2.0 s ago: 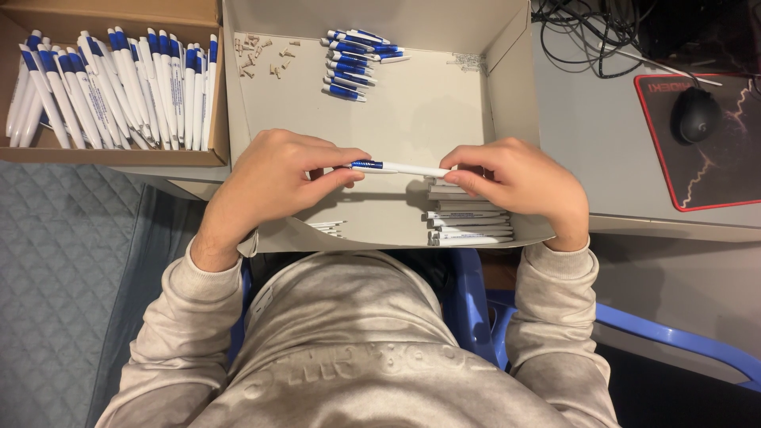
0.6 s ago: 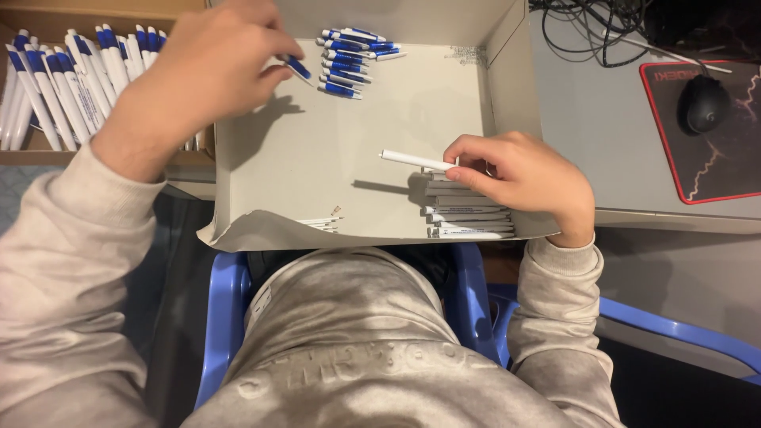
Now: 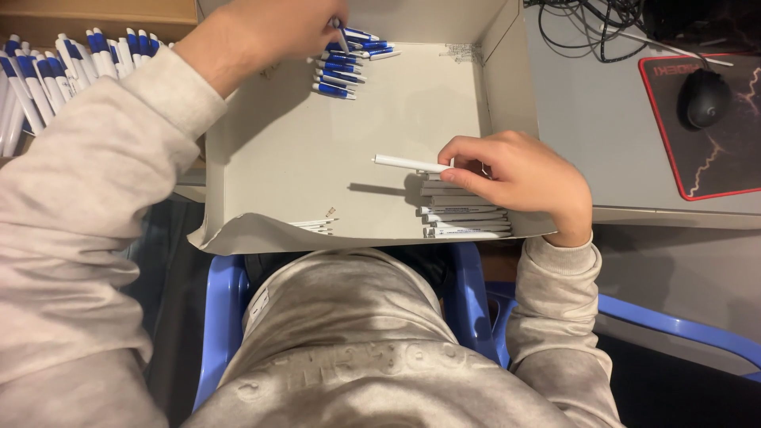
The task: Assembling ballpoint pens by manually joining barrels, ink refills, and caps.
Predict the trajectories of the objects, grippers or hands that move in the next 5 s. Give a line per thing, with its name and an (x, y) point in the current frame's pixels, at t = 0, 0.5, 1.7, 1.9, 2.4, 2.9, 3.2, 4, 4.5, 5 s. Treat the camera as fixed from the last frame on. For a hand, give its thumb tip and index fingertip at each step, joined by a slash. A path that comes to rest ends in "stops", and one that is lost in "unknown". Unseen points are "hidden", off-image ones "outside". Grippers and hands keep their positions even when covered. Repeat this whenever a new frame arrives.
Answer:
white pen barrel: (416, 165) (416, 166) (416, 171) (416, 170) (416, 169) (417, 168) (416, 170) (420, 163) (431, 161) (435, 165)
blue pen cap with white clip: (340, 36) (354, 22) hidden hidden hidden (346, 27) stops
left hand: (329, 31)/(325, 41) (343, 17)/(339, 19) (345, 228)/(345, 208) (340, 227)/(345, 216) (327, 197)/(332, 201) (269, 76)/(273, 76) (262, 52)/(268, 56) (373, 156)/(370, 161) (395, 152)/(375, 153) (373, 156)/(347, 157)

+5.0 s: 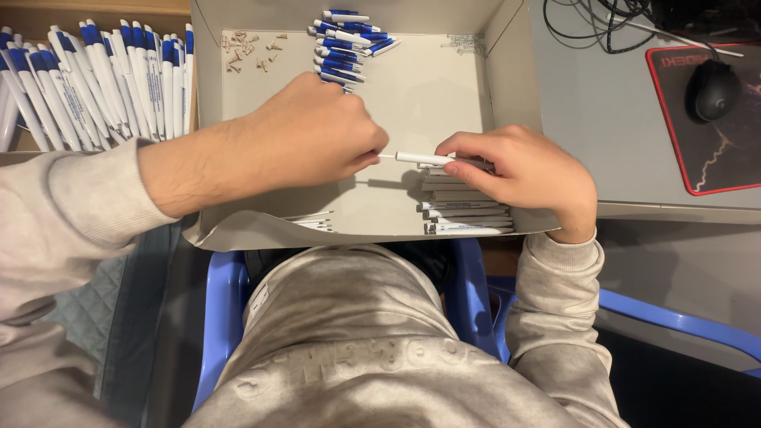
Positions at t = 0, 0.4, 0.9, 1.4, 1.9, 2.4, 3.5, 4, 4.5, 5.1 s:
white pen barrel: (435, 159) (436, 158) (436, 157) (435, 161) (434, 161) (435, 160) (472, 196) (468, 198) (453, 197) (453, 197)
thin white ink refill: (388, 156) (363, 161) (338, 173) (301, 217) (304, 210) stops
left hand: (372, 150)/(346, 151) (317, 147)/(300, 156) (290, 163)/(285, 159) (254, 187)/(255, 188) (258, 185)/(258, 184) (387, 175)/(364, 159) unknown
right hand: (451, 167)/(443, 165) (453, 162)/(443, 160) (456, 158)/(443, 164) (453, 160)/(443, 168) (454, 162)/(444, 169) (452, 164)/(442, 162) (471, 201)/(479, 202) (474, 221)/(475, 212) (473, 222)/(484, 215) (470, 212)/(480, 211)

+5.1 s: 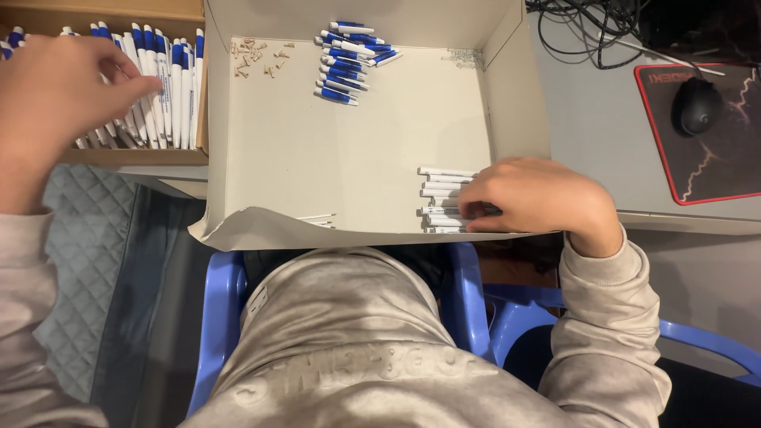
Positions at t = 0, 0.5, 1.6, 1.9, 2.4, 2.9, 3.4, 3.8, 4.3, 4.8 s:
white ballpoint pen with blue cap: hidden hidden (355, 113) (369, 119) (384, 132) (385, 134) (390, 135) (388, 141) (385, 171) (385, 178)
left hand: (157, 81)/(129, 87) (154, 93)/(149, 115) (375, 143)/(375, 132) (388, 148)/(387, 140) (352, 137)/(355, 119) (353, 138)/(349, 127) (355, 136)/(336, 144) (357, 148)/(354, 131) (416, 149)/(409, 143) (425, 146)/(405, 146)
right hand: (471, 223)/(481, 223) (463, 221)/(464, 210) (437, 125)/(415, 128) (414, 159)/(405, 153) (424, 147)/(416, 148) (426, 142)/(419, 148) (431, 138)/(427, 152) (425, 147)/(427, 151) (428, 162)/(421, 168) (429, 164)/(427, 172)

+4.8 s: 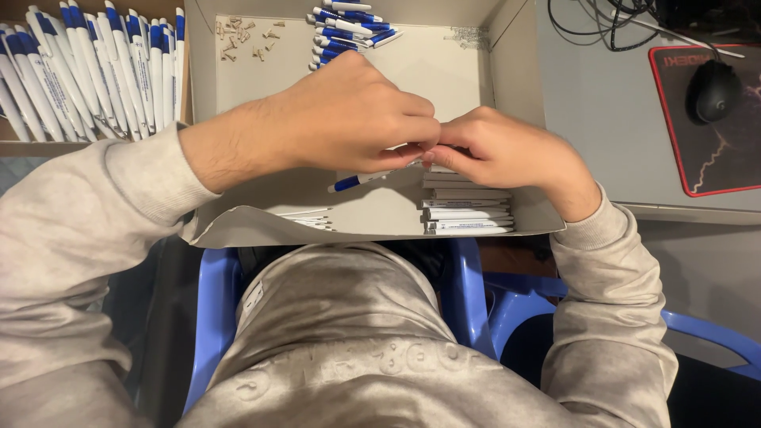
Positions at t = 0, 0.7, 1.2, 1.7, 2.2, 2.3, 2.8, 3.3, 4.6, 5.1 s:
white ballpoint pen with blue cap: (383, 172) (380, 183) (383, 180) (386, 184) (385, 194) (385, 195) (385, 193) (383, 144) (372, 122) (373, 123)
left hand: (426, 138)/(405, 138) (410, 147)/(404, 148) (421, 140)/(401, 144) (422, 135)/(394, 147) (417, 153)/(437, 167) (419, 152)/(438, 164) (424, 154)/(413, 151) (370, 185)/(362, 141) (319, 125)/(303, 151) (320, 127)/(303, 152)
right hand: (430, 156)/(428, 165) (433, 159)/(429, 172) (433, 156)/(426, 171) (431, 161)/(424, 171) (432, 164)/(434, 179) (433, 164)/(434, 179) (434, 162)/(426, 179) (434, 135)/(429, 147) (445, 121)/(438, 119) (444, 124)/(439, 122)

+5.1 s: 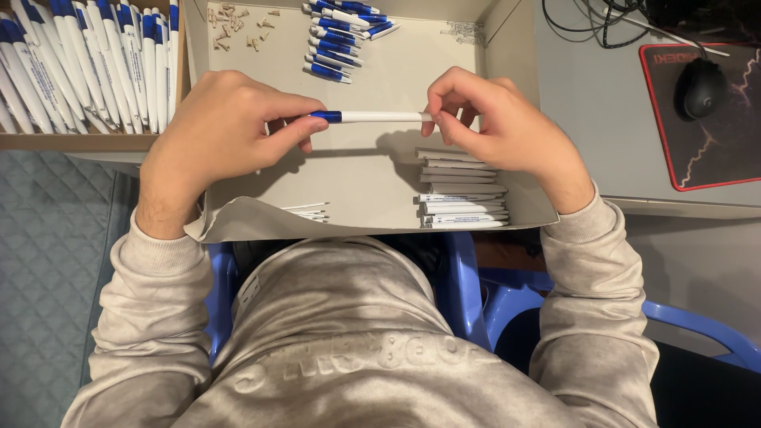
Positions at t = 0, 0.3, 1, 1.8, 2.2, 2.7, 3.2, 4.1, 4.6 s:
left hand: (319, 119)/(302, 145) (318, 119)/(305, 147) (321, 119)/(304, 147) (324, 128)/(324, 116) (317, 108)/(320, 109) (317, 115)/(315, 124) (318, 116)/(316, 130) (315, 108)/(304, 146) (330, 131)/(333, 100)
right hand: (443, 117)/(438, 116) (438, 115)/(436, 113) (432, 117)/(417, 116) (428, 130)/(431, 124) (451, 127)/(420, 119) (443, 126)/(414, 121) (447, 133)/(410, 124) (426, 144)/(411, 145) (428, 136)/(415, 137)

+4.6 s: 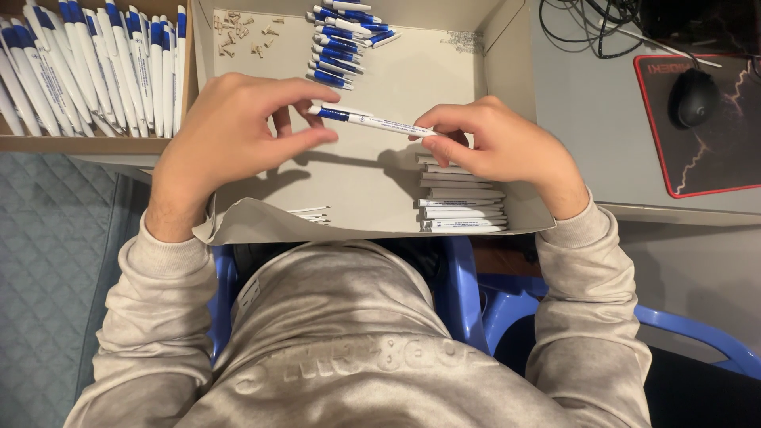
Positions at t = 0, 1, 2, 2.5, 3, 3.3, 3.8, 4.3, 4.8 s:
left hand: (332, 136)/(336, 105) (326, 127)/(320, 125) (325, 129)/(324, 123) (330, 133)/(329, 130) (331, 138)/(326, 126) (330, 132)/(323, 142) (330, 130)/(336, 115) (327, 126)/(325, 129) (327, 116)/(314, 150)
right hand: (428, 141)/(415, 142) (439, 131)/(438, 128) (429, 139)/(420, 122) (426, 143)/(410, 131) (426, 144)/(413, 134) (426, 143)/(413, 130) (423, 141)/(413, 135) (426, 135)/(410, 126) (430, 128)/(413, 118)

